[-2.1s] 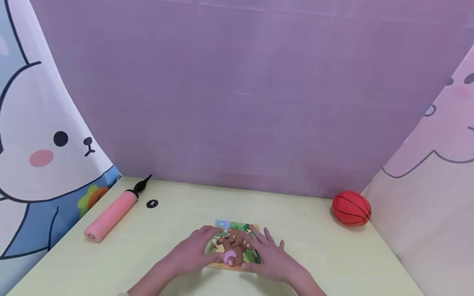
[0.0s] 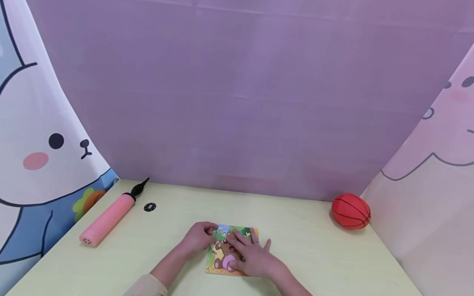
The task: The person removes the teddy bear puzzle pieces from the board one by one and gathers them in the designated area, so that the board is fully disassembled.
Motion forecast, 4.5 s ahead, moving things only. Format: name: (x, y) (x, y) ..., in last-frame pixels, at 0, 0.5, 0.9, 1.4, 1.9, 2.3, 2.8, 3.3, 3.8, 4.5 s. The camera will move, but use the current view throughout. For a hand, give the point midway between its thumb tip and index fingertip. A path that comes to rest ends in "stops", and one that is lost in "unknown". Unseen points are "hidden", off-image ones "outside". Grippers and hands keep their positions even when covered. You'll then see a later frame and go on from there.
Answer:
blue and green corner puzzle piece: (221, 233) (223, 232) (223, 231) (220, 231) (214, 231) (200, 232) (184, 234) (173, 234) (163, 231) (150, 230)
left hand: (215, 236) (217, 234) (218, 232) (214, 232) (206, 230) (194, 232) (178, 234) (166, 233) (155, 230) (142, 228)

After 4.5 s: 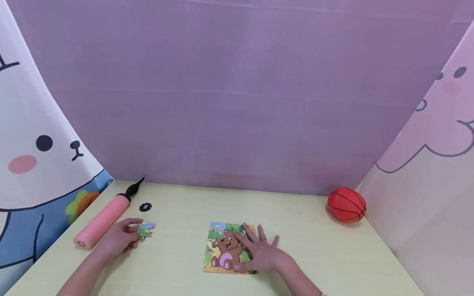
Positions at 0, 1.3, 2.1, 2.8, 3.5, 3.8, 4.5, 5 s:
left hand: (138, 228) (172, 228) (205, 231) (222, 236) stops

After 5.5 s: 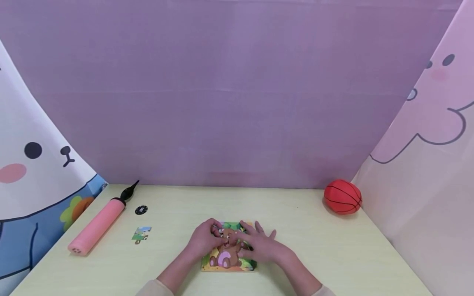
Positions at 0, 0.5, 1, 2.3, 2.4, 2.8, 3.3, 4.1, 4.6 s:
puzzle piece with bear's forehead and ears: (230, 229) (230, 231) (228, 229) (196, 229) (192, 231) (179, 232) (169, 232) (166, 233) (165, 233)
left hand: (222, 236) (221, 234) (219, 231) (186, 229) (182, 230) (169, 230) (158, 231) (152, 230) (160, 229)

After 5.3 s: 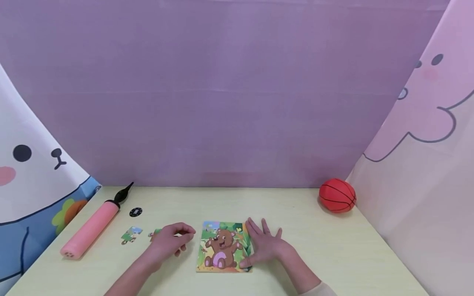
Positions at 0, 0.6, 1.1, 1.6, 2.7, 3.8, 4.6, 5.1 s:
green and orange corner puzzle piece: (239, 230) (239, 230) (239, 230) (239, 230) (239, 230) (237, 231) (223, 228) (205, 227)
left hand: (191, 235) (214, 235) (227, 238) (231, 237) (233, 232) (231, 229) (215, 226) (196, 227)

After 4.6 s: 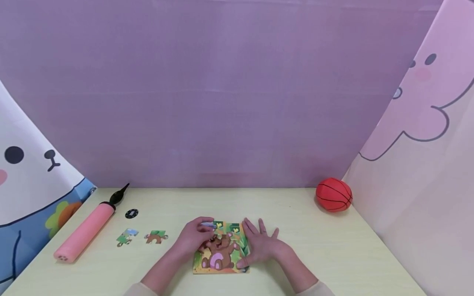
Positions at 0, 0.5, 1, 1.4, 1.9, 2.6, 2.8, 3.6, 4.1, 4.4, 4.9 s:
green and orange corner puzzle piece: (220, 229) (201, 228) (185, 234) (178, 238) stops
left hand: (212, 227) (193, 228) (176, 233) (170, 237) (168, 237) (176, 238) (187, 243) (203, 247) (204, 246) (203, 243) (202, 240)

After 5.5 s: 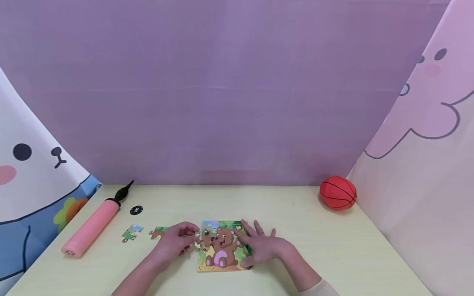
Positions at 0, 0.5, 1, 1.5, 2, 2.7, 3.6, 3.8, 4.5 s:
puzzle piece with bear's arm: (204, 240) (186, 239) (165, 245) (149, 252) (128, 252) (123, 253) stops
left hand: (196, 236) (179, 237) (158, 240) (140, 245) (121, 244) (120, 240) (182, 242) (194, 242) (218, 243)

